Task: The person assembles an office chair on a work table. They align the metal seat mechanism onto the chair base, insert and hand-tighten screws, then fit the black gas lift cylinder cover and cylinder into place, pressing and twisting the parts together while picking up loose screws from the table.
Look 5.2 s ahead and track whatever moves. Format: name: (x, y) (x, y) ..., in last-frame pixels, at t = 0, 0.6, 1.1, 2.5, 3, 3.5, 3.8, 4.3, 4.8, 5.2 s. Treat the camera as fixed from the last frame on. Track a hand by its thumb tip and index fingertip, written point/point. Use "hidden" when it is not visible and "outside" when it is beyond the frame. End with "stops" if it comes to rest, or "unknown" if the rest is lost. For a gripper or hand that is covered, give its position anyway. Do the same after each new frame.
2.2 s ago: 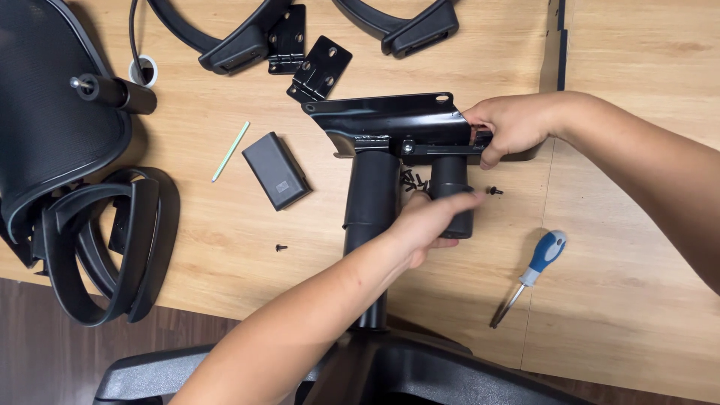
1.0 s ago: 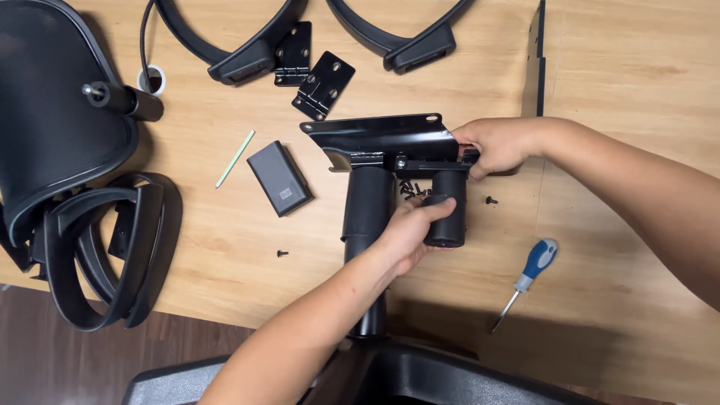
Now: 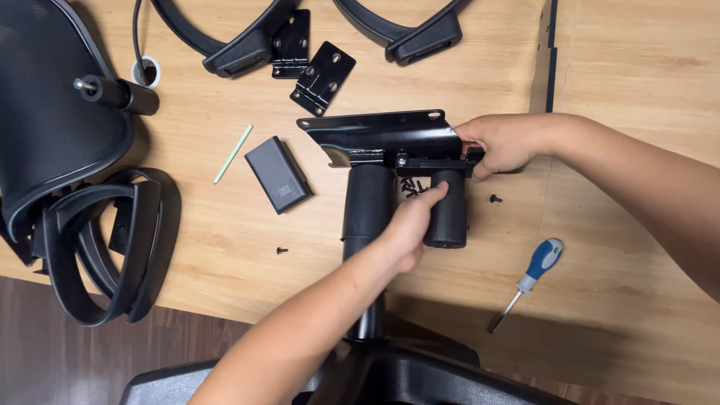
left hand: (446, 185)/(458, 198) (447, 183)/(442, 186) (466, 197)/(452, 200) (435, 177)/(457, 203) (443, 193)/(466, 207) (456, 198)/(467, 211) (465, 210)/(456, 206) (451, 201)/(457, 208) (465, 213)/(445, 199) (476, 215)/(462, 217)
right hand: (476, 181)/(447, 162) (475, 181)/(448, 161) (475, 182)/(447, 161) (476, 181)/(454, 165) (482, 182)/(466, 171) (481, 183)/(467, 167) (478, 184)/(466, 171) stops

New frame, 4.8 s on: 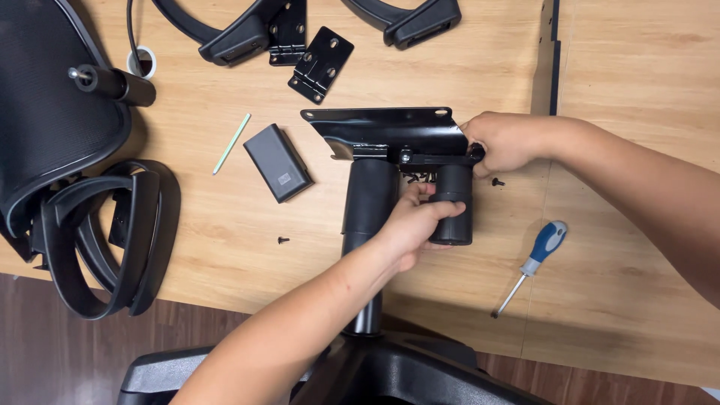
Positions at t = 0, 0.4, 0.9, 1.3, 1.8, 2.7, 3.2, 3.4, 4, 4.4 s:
left hand: (462, 206)/(442, 191) (473, 208)/(459, 209) (469, 193)/(453, 196) (458, 193)/(456, 196) (450, 181)/(432, 170) (425, 170)/(443, 157) (428, 169)/(446, 157) (430, 170)/(446, 156) (428, 170)/(443, 157) (423, 170)/(442, 156)
right hand: (478, 177)/(470, 166) (476, 177)/(467, 164) (476, 179)/(468, 169) (475, 179)/(468, 170) (475, 182)/(463, 163) (452, 217)/(437, 215) (455, 217)/(446, 218) (476, 210)/(445, 208) (470, 200)/(438, 204) (443, 205)/(439, 203)

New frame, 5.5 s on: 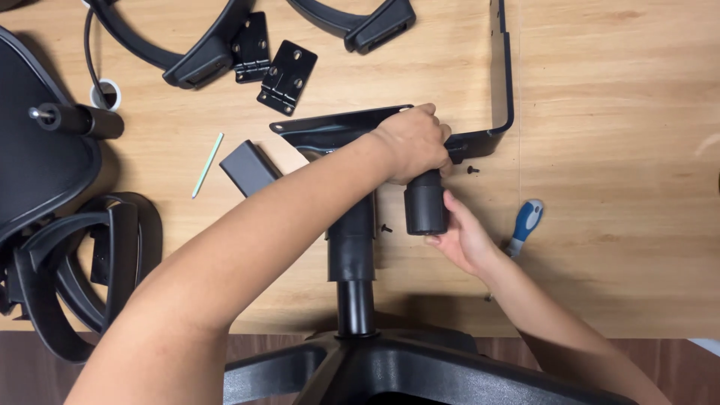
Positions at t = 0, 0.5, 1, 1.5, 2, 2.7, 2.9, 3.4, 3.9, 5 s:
left hand: (421, 173)/(439, 182) (414, 169)/(443, 172) (408, 167)/(439, 169) (403, 169)/(436, 171) (414, 166)/(438, 171) (426, 172)/(442, 174) stops
right hand: (450, 193)/(423, 195) (442, 194)/(435, 201) (424, 202)/(433, 196) (419, 208)/(419, 203) (436, 198)/(413, 203) (451, 190)/(422, 199) (416, 204)/(420, 208) (445, 190)/(413, 192) (442, 194)/(414, 197) (434, 198)/(405, 195)

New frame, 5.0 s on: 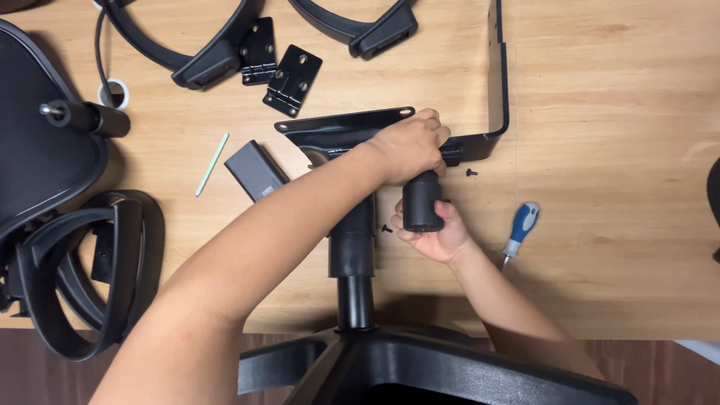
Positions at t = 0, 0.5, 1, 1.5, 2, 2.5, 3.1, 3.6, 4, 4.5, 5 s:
black cylindrical tension knob: (422, 201) (421, 202) (428, 193) (427, 191) (427, 187) (425, 188) (423, 185) (425, 185) (426, 182) (428, 174) (431, 183)
left hand: (428, 172)/(435, 179) (422, 170)/(434, 177) (417, 170)/(403, 161) (437, 177)/(436, 181) (431, 179)/(437, 186) (439, 187)/(435, 195) (429, 182)/(438, 189) (441, 186)/(429, 197) (441, 177)/(426, 186) (438, 164)/(439, 163) (444, 183)/(440, 185)
right hand: (439, 202)/(410, 198) (406, 215)/(414, 209) (430, 197)/(428, 200) (418, 161)/(418, 180) (426, 158)/(417, 170) (424, 157)/(414, 169) (428, 152)/(412, 172) (422, 151)/(412, 168) (416, 149)/(410, 160) (422, 136)/(407, 152) (431, 144)/(409, 166)

